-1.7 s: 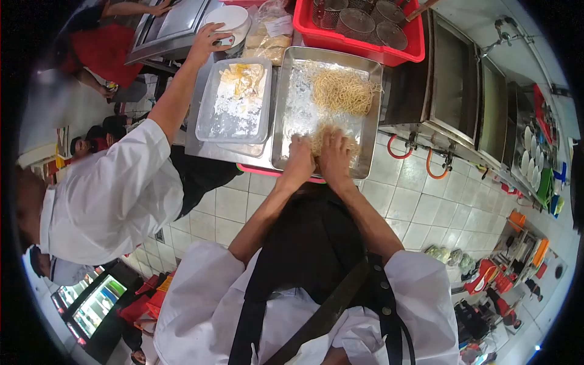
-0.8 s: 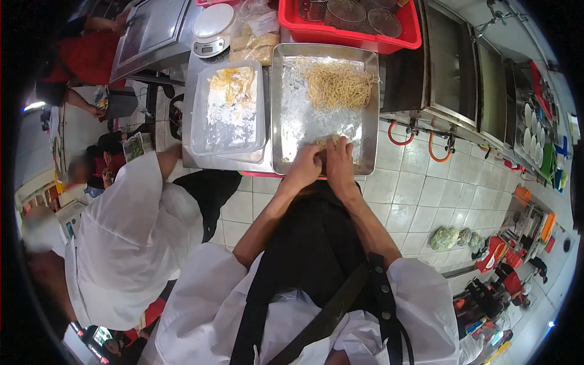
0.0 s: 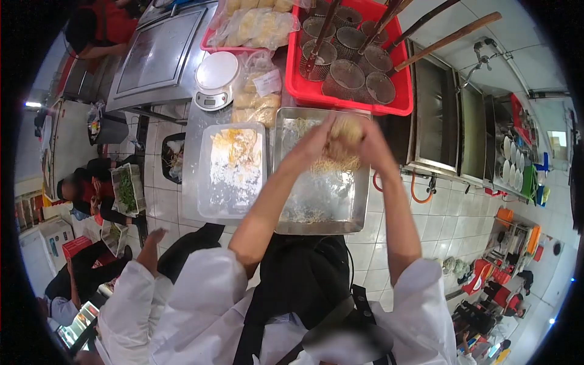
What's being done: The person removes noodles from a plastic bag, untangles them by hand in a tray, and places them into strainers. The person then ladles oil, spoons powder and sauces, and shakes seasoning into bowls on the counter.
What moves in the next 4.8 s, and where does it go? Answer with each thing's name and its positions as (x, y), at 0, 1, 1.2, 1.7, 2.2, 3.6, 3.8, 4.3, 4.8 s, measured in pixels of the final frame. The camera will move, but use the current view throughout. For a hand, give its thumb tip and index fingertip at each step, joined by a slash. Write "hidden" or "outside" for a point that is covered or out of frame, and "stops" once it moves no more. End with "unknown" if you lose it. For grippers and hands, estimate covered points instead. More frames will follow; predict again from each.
bundle of yellow noodles: (345, 133) (343, 80) stops
bundle of yellow noodles: (334, 162) (325, 171) (330, 162) (330, 177) (328, 181) (322, 167) (320, 213) (327, 209) (327, 205)
left hand: (332, 112)/(350, 125) (329, 180)/(333, 156) (317, 177)/(318, 154) (334, 191)/(332, 166) (332, 189)/(332, 177) (319, 199)/(318, 180) (306, 212)/(309, 200) (315, 214)/(316, 201) (313, 217)/(319, 210)
right hand: (337, 140)/(338, 119) (333, 172)/(331, 156) (348, 172)/(351, 158) (344, 183)/(347, 162) (341, 187)/(345, 174) (322, 191)/(324, 171) (332, 228)/(324, 210) (329, 216)/(334, 191) (325, 218)/(329, 194)

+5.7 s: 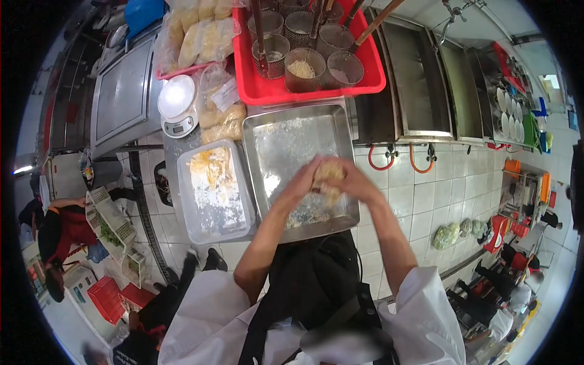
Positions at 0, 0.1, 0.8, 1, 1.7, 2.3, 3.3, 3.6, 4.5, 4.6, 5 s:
bundle of yellow noodles: (328, 177) (348, 111) (338, 69) (338, 69) (338, 69) (338, 69) hidden hidden hidden hidden hidden
steel pot of oil: hidden hidden hidden hidden hidden hidden (518, 76) (518, 76) (502, 58) (503, 60) (508, 64)
left hand: (318, 153)/(334, 162) (336, 89)/(352, 105) (324, 43)/(309, 29) (333, 16)/(322, 3) (312, 17)/(306, 17) (374, 5)/outside (495, 168)/(494, 166) (526, 137)/(525, 136) (502, 56)/(495, 55) (501, 59)/(498, 58) (508, 64)/(505, 64)
right hand: (322, 181)/(319, 164) (342, 104)/(341, 92) (368, 75)/(371, 77) (336, 72)/(343, 71) (352, 63)/(350, 61) (385, 258)/(384, 259) (447, 234)/(445, 235) (445, 242)/(444, 242) (500, 195)/(498, 195) (501, 190)/(499, 190) (519, 163)/(517, 164)

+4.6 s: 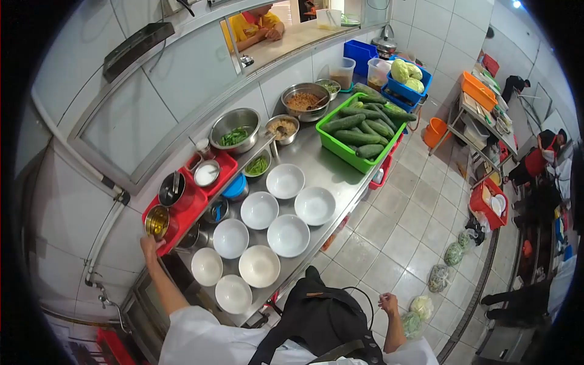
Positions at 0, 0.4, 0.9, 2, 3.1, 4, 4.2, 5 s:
steel pot of oil: (158, 222) (157, 223) (151, 227) (186, 285) (194, 268) (213, 240) (217, 236) (248, 241)
metal oil spoon: hidden (156, 231) (156, 231) (209, 264) (216, 252) (235, 229) (242, 206) (269, 230)
left hand: (152, 233)/(155, 232) (149, 234)/(154, 234) (143, 244)/(148, 250) (188, 298)/(190, 303) (195, 280)/(197, 285) (209, 252)/(212, 261) (214, 249)/(216, 256) (240, 254)/(241, 261)
right hand: (380, 294)/(380, 295) (365, 243)/(366, 242) (284, 200)/(283, 198) (189, 251)/(195, 253) (198, 233)/(203, 238) (224, 209)/(231, 214) (238, 186)/(242, 192) (268, 208)/(272, 213)

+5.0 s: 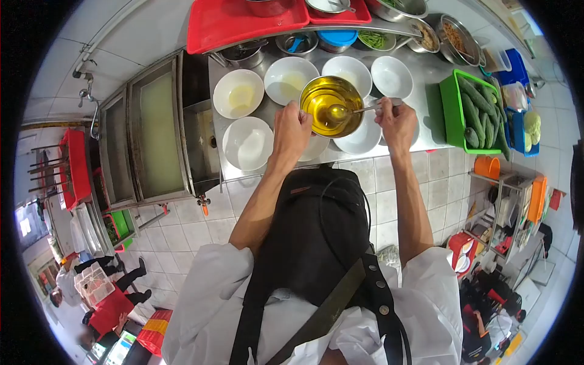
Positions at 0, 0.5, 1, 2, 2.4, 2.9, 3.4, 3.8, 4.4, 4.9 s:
steel pot of oil: (330, 107) (314, 111) (275, 114) (197, 132) (219, 118) (351, 100) (380, 101) (383, 104) (374, 103) (348, 78)
metal oil spoon: (352, 111) (351, 112) (321, 114) (246, 124) (252, 94) (380, 107) (439, 118) (410, 111) (443, 116) (354, 85)
left hand: (308, 113)/(301, 122) (292, 120)/(287, 126) (256, 126)/(253, 133) (187, 145)/(187, 156) (202, 133)/(201, 142) (328, 103)/(321, 109) (361, 101)/(355, 107) (363, 102)/(354, 109) (355, 101)/(348, 107) (315, 75)/(307, 83)
right hand: (385, 97)/(379, 103) (370, 138)/(368, 132) (353, 110)/(349, 110) (251, 148)/(241, 143) (249, 96)/(250, 94) (415, 95)/(408, 101) (441, 150)/(445, 140) (435, 126)/(434, 122) (455, 144)/(454, 136) (401, 74)/(398, 76)

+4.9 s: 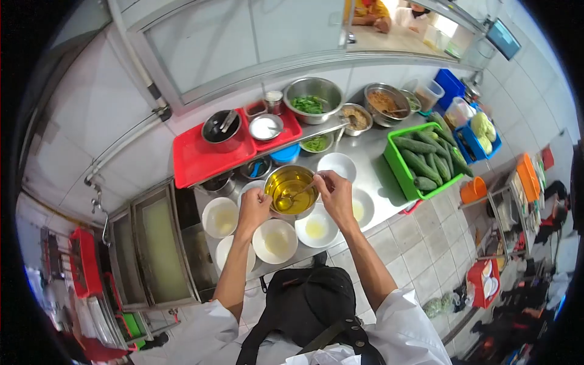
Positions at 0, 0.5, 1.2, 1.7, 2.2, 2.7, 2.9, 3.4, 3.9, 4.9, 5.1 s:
steel pot of oil: (291, 190) (201, 164) (189, 157) stops
metal oil spoon: (297, 193) (195, 154) (195, 154) (195, 154) (195, 154) (195, 154) (195, 154) (195, 154) (195, 154) hidden hidden
small steel bowl of white powder: (266, 128) (266, 128) (271, 127) (271, 140) (241, 188) (234, 205) (233, 214) (232, 213) (238, 207) (256, 168) (256, 168)
small square tub of brown sauce: (255, 109) (255, 109) (255, 109) (255, 109) (255, 109) (257, 111) (256, 111) (259, 116) (317, 133) (369, 148) (368, 147)
left hand: (267, 196)/(262, 203) (186, 175)/(186, 185) (178, 167)/(177, 177) (221, 175)/(225, 179) (232, 200)/(233, 206) (226, 220)/(228, 225) (227, 229)/(230, 230) (223, 228)/(225, 234) (229, 221)/(228, 226) (255, 175)/(257, 184) (261, 177)/(256, 186)
right hand: (319, 175)/(319, 177) (287, 140)/(289, 141) (283, 129)/(285, 131) (286, 143)/(285, 144) (262, 184)/(262, 190) (265, 110)/(269, 116) (262, 108)/(271, 107) (270, 113)/(271, 120) (331, 137)/(330, 145) (375, 156)/(374, 161) (373, 155)/(373, 161)

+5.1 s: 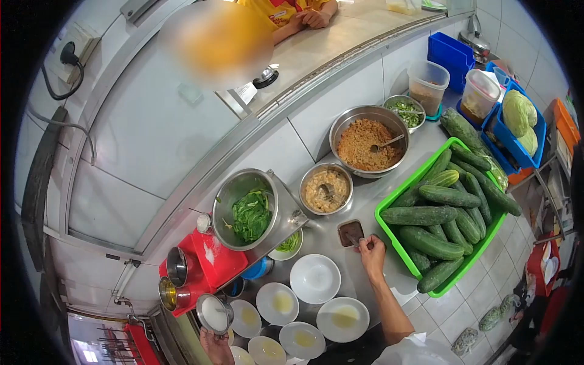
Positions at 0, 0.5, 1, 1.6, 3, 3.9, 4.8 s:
small steel bowl of white powder: (214, 314) (215, 306) (218, 304) (226, 295) (231, 294) (234, 294) (249, 338)
left hand: (214, 329)/(217, 332) (211, 322)/(211, 316) (214, 322)/(215, 316) (218, 312)/(218, 308) (224, 311)/(223, 310) (225, 310)/(226, 310) (246, 353)/(248, 357)
right hand: (361, 239)/(363, 247) (364, 244)/(363, 248) (363, 248)/(363, 251) (373, 252)/(372, 255) (370, 253)/(371, 257) (373, 255)/(373, 259) (213, 279)/(209, 275)

